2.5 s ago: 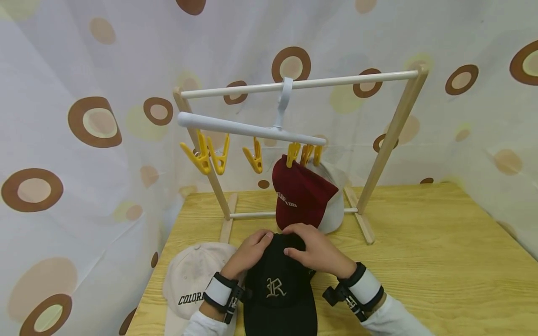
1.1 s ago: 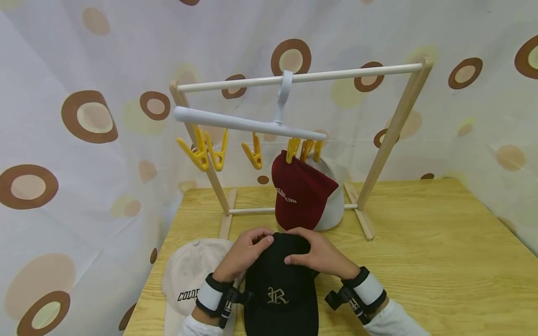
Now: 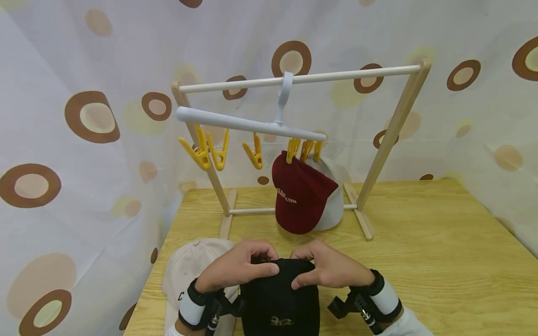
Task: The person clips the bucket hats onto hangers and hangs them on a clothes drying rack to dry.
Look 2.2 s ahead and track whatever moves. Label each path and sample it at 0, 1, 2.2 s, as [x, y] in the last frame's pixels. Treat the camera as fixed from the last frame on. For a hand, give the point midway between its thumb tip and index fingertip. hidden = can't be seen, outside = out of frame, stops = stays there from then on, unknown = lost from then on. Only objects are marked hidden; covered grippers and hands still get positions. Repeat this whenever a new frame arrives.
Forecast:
right hand: [298, 276] [298, 277] [294, 250]

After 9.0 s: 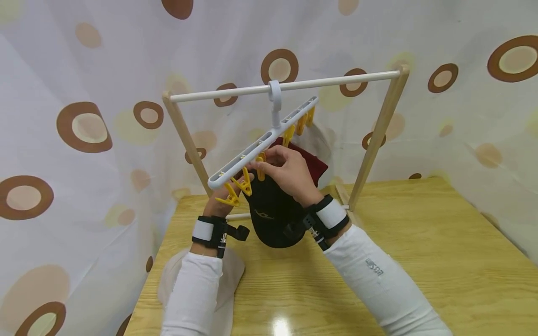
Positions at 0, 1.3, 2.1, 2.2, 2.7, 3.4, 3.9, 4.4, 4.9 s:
beige Colorado baseball cap: [227, 283] [227, 283] [227, 283] [227, 283] [227, 283] [227, 283] [227, 283] [227, 283] [186, 287]
left hand: [256, 171] [246, 172] [236, 193] [233, 197] [218, 208] [203, 223] [194, 232] [194, 239] [194, 245]
right hand: [264, 162] [282, 182] [303, 180] [305, 178] [312, 199] [258, 245] [238, 256] [231, 250] [223, 248]

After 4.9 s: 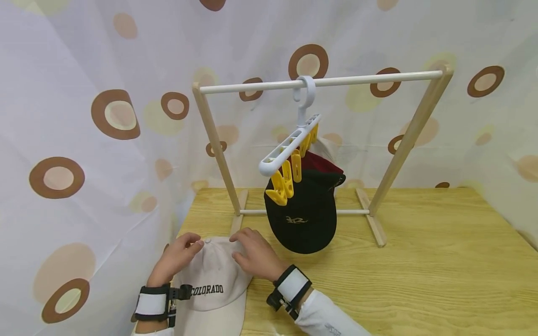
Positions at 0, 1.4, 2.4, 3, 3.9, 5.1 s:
beige Colorado baseball cap: [214, 282] [211, 284] [245, 290] [259, 299] [266, 311] [260, 320]
left hand: [211, 238] [214, 241] [239, 250] [243, 260] [245, 269] [238, 284]
right hand: [239, 243] [231, 243] [238, 249] [246, 253] [268, 237] [263, 196]

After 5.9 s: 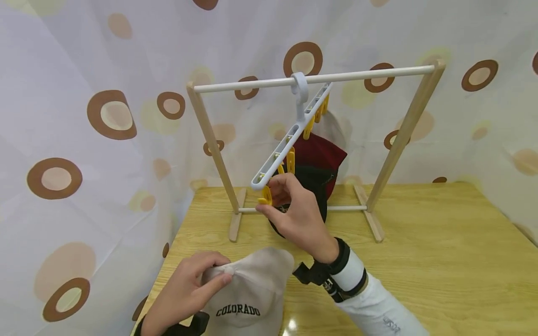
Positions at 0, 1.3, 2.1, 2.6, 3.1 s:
beige Colorado baseball cap: [247, 295] [265, 262] [270, 260] [271, 260] hidden
left hand: [240, 270] [264, 229] [267, 226] [269, 222] unknown

